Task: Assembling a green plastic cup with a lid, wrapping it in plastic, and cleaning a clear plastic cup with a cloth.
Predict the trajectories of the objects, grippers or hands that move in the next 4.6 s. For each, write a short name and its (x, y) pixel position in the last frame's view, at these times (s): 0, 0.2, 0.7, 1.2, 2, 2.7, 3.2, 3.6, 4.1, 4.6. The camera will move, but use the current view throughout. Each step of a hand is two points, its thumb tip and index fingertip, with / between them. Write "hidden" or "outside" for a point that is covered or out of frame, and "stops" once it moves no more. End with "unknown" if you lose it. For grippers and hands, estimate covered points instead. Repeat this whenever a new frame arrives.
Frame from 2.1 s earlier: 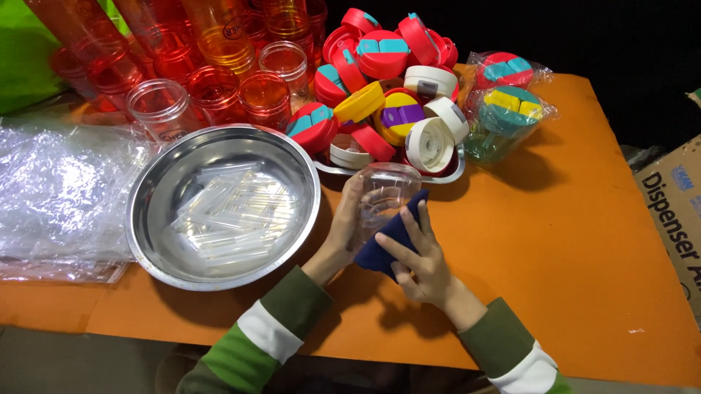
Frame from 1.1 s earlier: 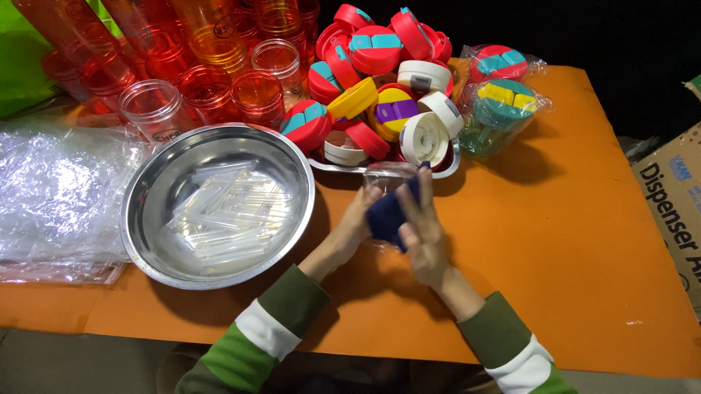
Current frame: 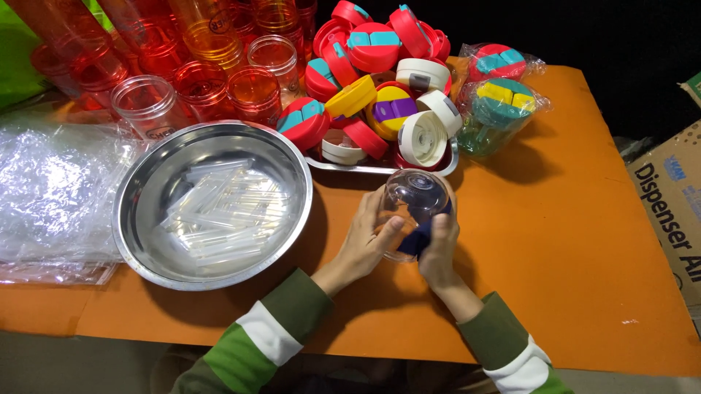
clear plastic cup: (412, 213) (395, 205) (407, 220) (402, 221) (409, 227) (420, 221) (404, 220) (407, 224) (406, 207) (396, 215)
dark blue cloth: (423, 222) (406, 232) (427, 220) (420, 217) (423, 223) (442, 215) (442, 218) (447, 222) (446, 216) (419, 228)
left hand: (402, 218)/(393, 183) (370, 196)/(381, 172) (399, 221)/(395, 192) (381, 213)/(388, 169) (405, 235)/(400, 184) (415, 250)/(405, 181) (404, 256)/(394, 201) (405, 254)/(404, 217) (398, 216)/(381, 157) (406, 235)/(397, 173)
right hand: (439, 210)/(435, 174) (390, 239)/(435, 189) (428, 229)/(448, 176) (430, 224)/(437, 175) (458, 202)/(431, 184) (468, 214)/(456, 179) (415, 229)/(437, 180) (416, 242)/(435, 189) (444, 219)/(457, 184) (404, 239)/(417, 192)

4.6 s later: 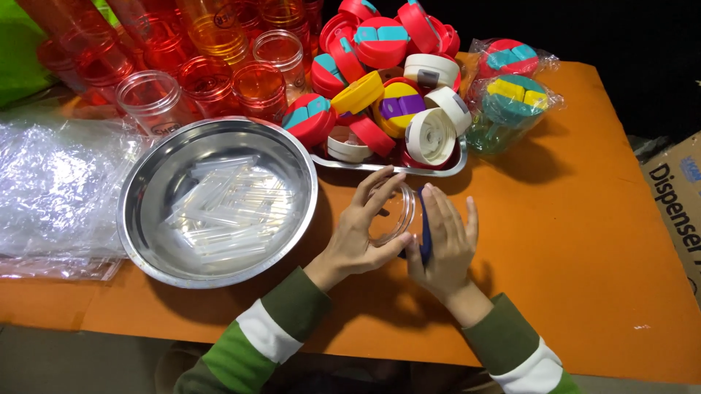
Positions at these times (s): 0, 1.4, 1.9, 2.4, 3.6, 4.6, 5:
clear plastic cup: (401, 214) (392, 202) (405, 204) (419, 205) (407, 224) (415, 223) (416, 216)
dark blue cloth: (425, 228) (408, 226) (427, 204) (458, 200) (434, 221) (452, 221) (454, 211)
left hand: (411, 235)/(402, 172) (377, 196)/(373, 154) (386, 203)/(375, 163) (381, 192)/(385, 180) (379, 205)/(390, 168) (399, 216)/(392, 195) (405, 222)/(389, 190)
right hand: (409, 239)/(423, 191) (391, 244)/(397, 203) (387, 223)/(392, 187) (413, 224)/(422, 186) (453, 214)/(414, 188) (429, 238)/(439, 209) (457, 211)/(448, 173)

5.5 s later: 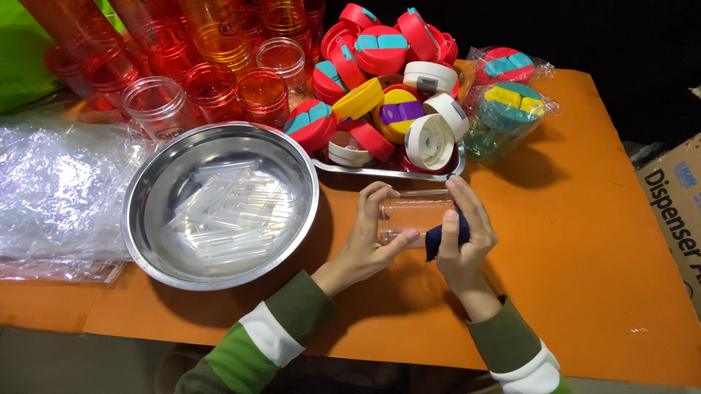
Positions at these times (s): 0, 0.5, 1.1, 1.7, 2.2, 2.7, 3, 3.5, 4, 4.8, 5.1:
clear plastic cup: (419, 218) (405, 227) (407, 216) (389, 202) (383, 196) (397, 219) (399, 217) (417, 203) (424, 214) (418, 215) (403, 211)
dark blue cloth: (445, 234) (432, 224) (433, 213) (430, 206) (415, 217) (408, 232) (403, 229) (418, 206) (430, 215) (425, 216) (408, 216)
left hand: (416, 233)/(398, 195) (425, 247)/(428, 221) (428, 240)/(407, 200) (399, 219)/(390, 171) (392, 221)/(385, 168) (399, 236)/(410, 192) (399, 237)/(407, 192) (396, 205)/(371, 157) (416, 245)/(414, 195) (417, 243)/(407, 211) (407, 215)/(384, 173)
right hand: (452, 211)/(445, 184) (415, 246)/(414, 191) (424, 212)/(427, 180) (423, 214)/(425, 187) (400, 267)/(402, 206) (401, 241)/(421, 182) (407, 234)/(386, 216) (431, 210)/(426, 182) (458, 197)/(447, 167) (444, 199)/(440, 166) (416, 222)/(418, 179)

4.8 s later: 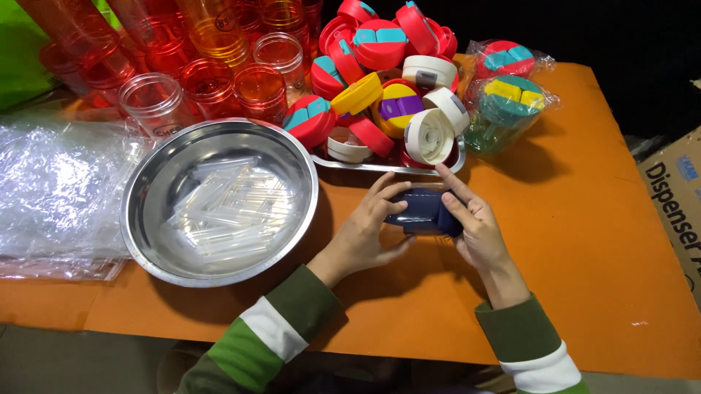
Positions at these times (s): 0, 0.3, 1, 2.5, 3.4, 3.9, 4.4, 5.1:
clear plastic cup: (419, 210) (404, 206) (407, 205) (413, 207) (417, 214) (420, 219) (417, 214) (415, 210)
dark blue cloth: (426, 211) (409, 211) (412, 209) (420, 209) (424, 213) (426, 219) (423, 215) (421, 214)
left hand: (419, 238)/(408, 206) (408, 211)/(385, 168) (406, 213)/(384, 169) (406, 221)/(392, 177) (411, 244)/(411, 203) (415, 249)/(412, 196) (408, 225)/(396, 177) (409, 226)/(386, 169)
right hand: (445, 194)/(441, 161) (417, 218)/(419, 174) (425, 215)/(422, 174) (438, 207)/(429, 188) (440, 202)/(430, 176) (436, 207)/(425, 183) (437, 211)/(428, 193) (431, 215)/(422, 192)

